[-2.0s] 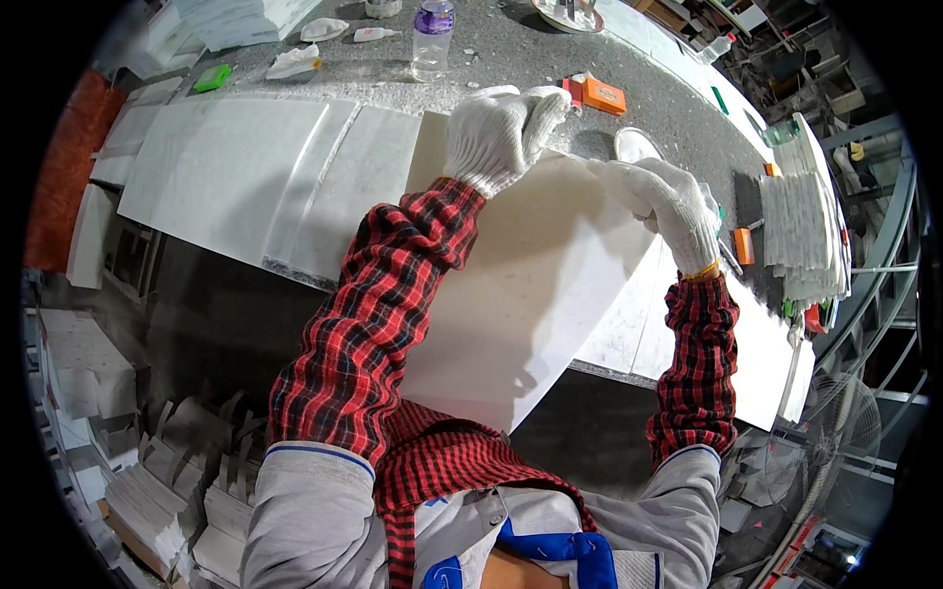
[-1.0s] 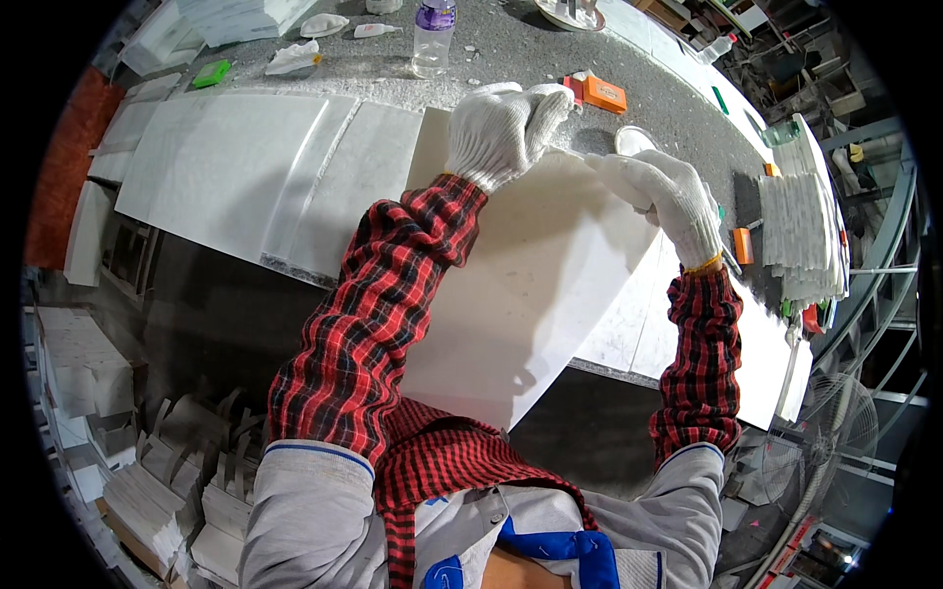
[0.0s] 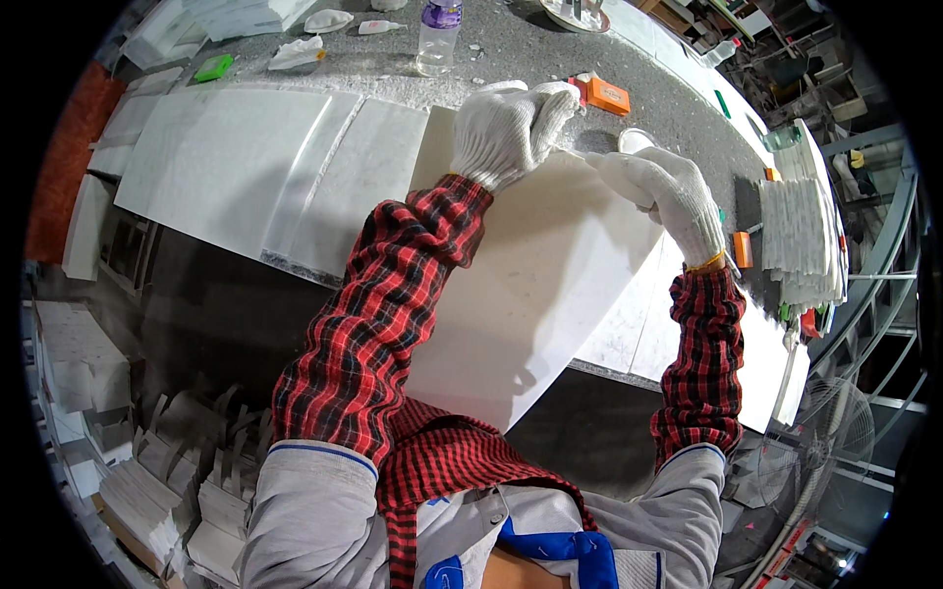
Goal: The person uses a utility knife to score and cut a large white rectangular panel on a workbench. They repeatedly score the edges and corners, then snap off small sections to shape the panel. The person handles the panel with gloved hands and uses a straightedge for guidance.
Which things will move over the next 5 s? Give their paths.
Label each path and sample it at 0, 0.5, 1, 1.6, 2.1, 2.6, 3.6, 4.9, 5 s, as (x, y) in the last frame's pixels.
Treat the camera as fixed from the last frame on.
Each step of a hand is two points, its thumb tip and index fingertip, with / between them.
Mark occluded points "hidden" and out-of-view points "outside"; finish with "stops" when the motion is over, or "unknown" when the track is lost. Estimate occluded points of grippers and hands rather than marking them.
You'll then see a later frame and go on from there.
large white rectangular panel: (511, 277) (511, 276) (513, 277) (511, 277) (509, 277) (511, 277) (513, 271) (543, 262) (545, 261)
small white glue bottle: (611, 168) (609, 165) (610, 165) (604, 162) (601, 160) (605, 162) (619, 169) (702, 207) (688, 226)
left hand: (568, 102)/(566, 102) (569, 105)/(569, 100) (566, 102)/(564, 98) (564, 98)/(567, 88) (569, 99)/(570, 89) (565, 99)/(568, 89) (563, 101)/(559, 99) (548, 89)/(557, 88) (544, 88)/(551, 89)
right hand: (632, 161)/(623, 171) (628, 159)/(620, 168) (627, 158)/(622, 170) (623, 154)/(619, 167) (620, 153)/(617, 164) (619, 153)/(616, 163) (646, 162)/(634, 174) (708, 217)/(692, 203) (695, 228)/(686, 215)

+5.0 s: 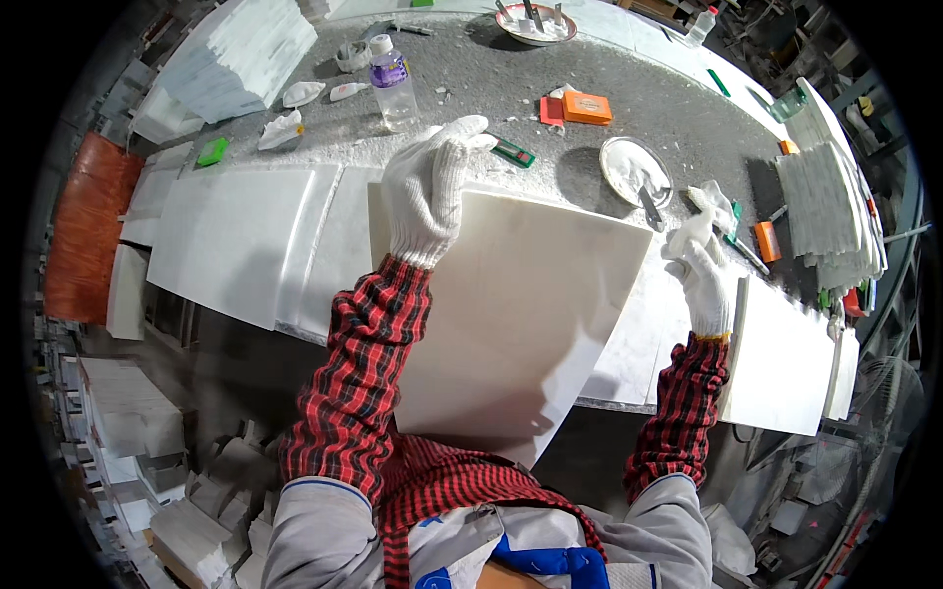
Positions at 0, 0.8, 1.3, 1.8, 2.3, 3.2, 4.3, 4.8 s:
large white rectangular panel: (498, 317) (494, 315) (485, 319) (498, 302) (509, 295) (554, 341) (520, 345) (522, 342)
small white glue bottle: (690, 236) (679, 266) stops
left hand: (458, 137)/(478, 131) (462, 132)/(473, 120) (472, 132)/(480, 125) (357, 281)/(367, 252) (403, 385)/(417, 387) (476, 306)/(434, 298) (482, 270)/(473, 243) (485, 266)/(490, 222)
right hand: (694, 238)/(686, 223) (672, 263)/(683, 263) (661, 290)/(677, 272) (605, 253)/(609, 251) (613, 251)/(610, 251) (666, 456)/(658, 433) (623, 449)/(609, 437) (623, 449)/(610, 433)

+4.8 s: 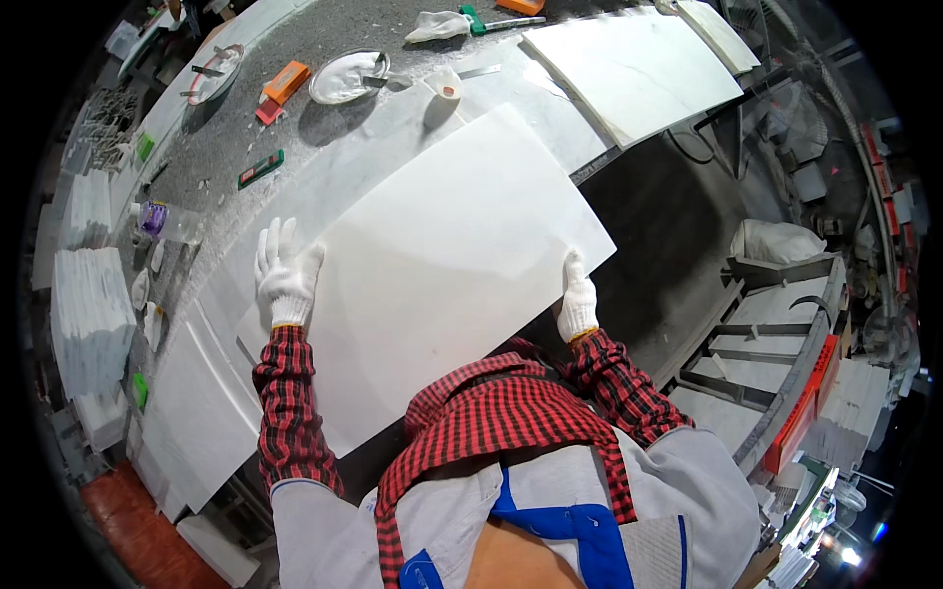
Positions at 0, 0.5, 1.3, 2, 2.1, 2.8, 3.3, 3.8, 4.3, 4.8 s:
small white glue bottle: (445, 85) (445, 85) (445, 85) (454, 89) (449, 79) (438, 44) stops
long metal knife blade: (382, 82) (382, 82) (382, 82) (382, 82) (382, 82) (382, 82) (368, 78) (378, 80) (448, 79) (571, 151)
left hand: (319, 250)/(291, 223) (319, 245)/(295, 221) (306, 248)/(281, 228) (305, 245)/(283, 229) (305, 245)/(283, 229) (304, 243)/(282, 227) (303, 240)/(283, 225) (303, 241)/(282, 227) (300, 241)/(280, 226) (287, 247)/(270, 228)
right hand: (576, 252)/(557, 253) (578, 247)/(553, 245) (556, 249)/(562, 274) (448, 91)/(465, 87) (447, 74)/(462, 71) (414, 73)/(430, 59) (380, 77)/(379, 71) (395, 74)/(389, 73) (477, 78)/(467, 77) (597, 155)/(586, 151)

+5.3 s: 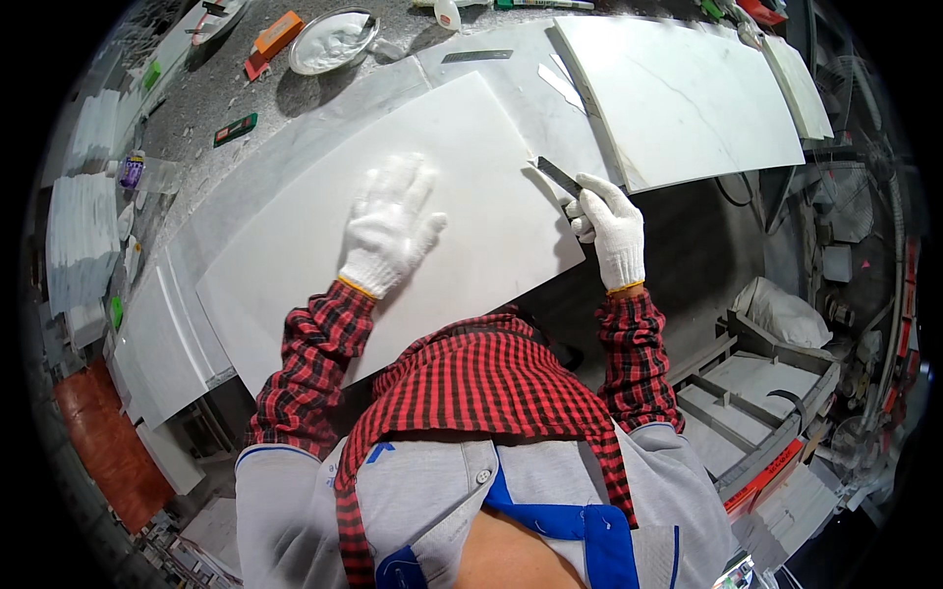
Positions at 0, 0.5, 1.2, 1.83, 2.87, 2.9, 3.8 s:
long metal knife blade: (560, 177) (552, 170) (612, 79) (619, 82) (612, 77) stops
left hand: (435, 216)/(423, 172) (479, 212)/(472, 166) (507, 195)/(513, 142) (506, 204)/(518, 161) (522, 280)/(535, 225) (518, 284)/(532, 229) (520, 244)/(542, 187)
right hand: (587, 193)/(577, 179) (587, 190)/(579, 169) (631, 101)/(632, 84) (631, 100)/(633, 81) (628, 101)/(631, 83) (628, 101)/(631, 83) (613, 112)/(622, 95)

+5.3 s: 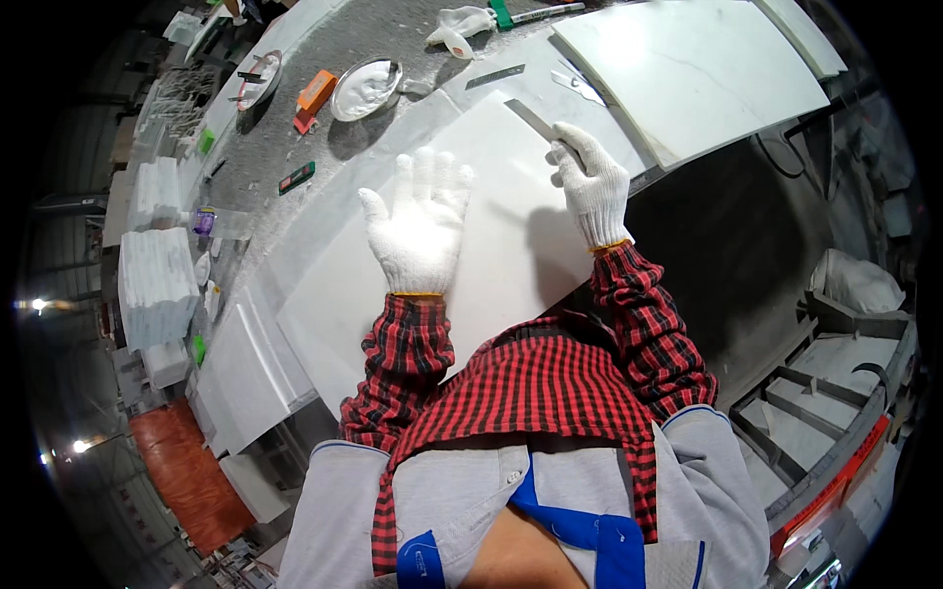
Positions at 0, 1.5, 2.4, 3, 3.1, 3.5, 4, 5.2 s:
long metal knife blade: (530, 119) (618, 165) (541, 143) (547, 144) (546, 144) (543, 145) (551, 153) (563, 173)
left hand: (361, 190)/(407, 155) (590, 251)/(596, 195) (523, 174)/(505, 137) (542, 184)/(517, 132) (544, 185)/(518, 132) (548, 188)/(521, 132) (548, 184)/(532, 139) (555, 198)/(549, 156)
right hand: (559, 149)/(559, 130) (647, 179)/(644, 174) (568, 138)/(563, 133) (567, 126)/(566, 123) (566, 124)/(565, 122) (566, 134)/(556, 124) (581, 153)/(563, 140) (591, 183)/(580, 165)

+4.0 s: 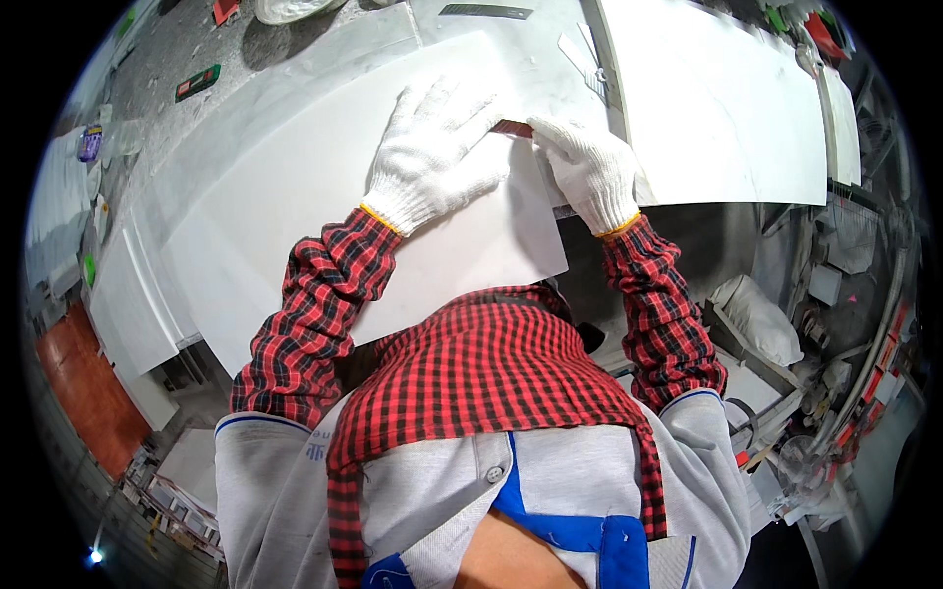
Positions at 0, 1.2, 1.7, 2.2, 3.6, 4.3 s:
long metal knife blade: (514, 128) (519, 158) (520, 178) (570, 151) (543, 137) (513, 124)
left hand: (497, 170)/(499, 109) (499, 189)/(511, 137) (494, 201)/(506, 152) (452, 154)/(454, 115) (525, 247)/(543, 219) (497, 173)/(486, 120)
right hand: (550, 143)/(536, 119) (547, 181)/(544, 158) (547, 196)/(541, 172) (590, 183)/(589, 166) (579, 161)/(574, 141) (545, 118)/(535, 104)

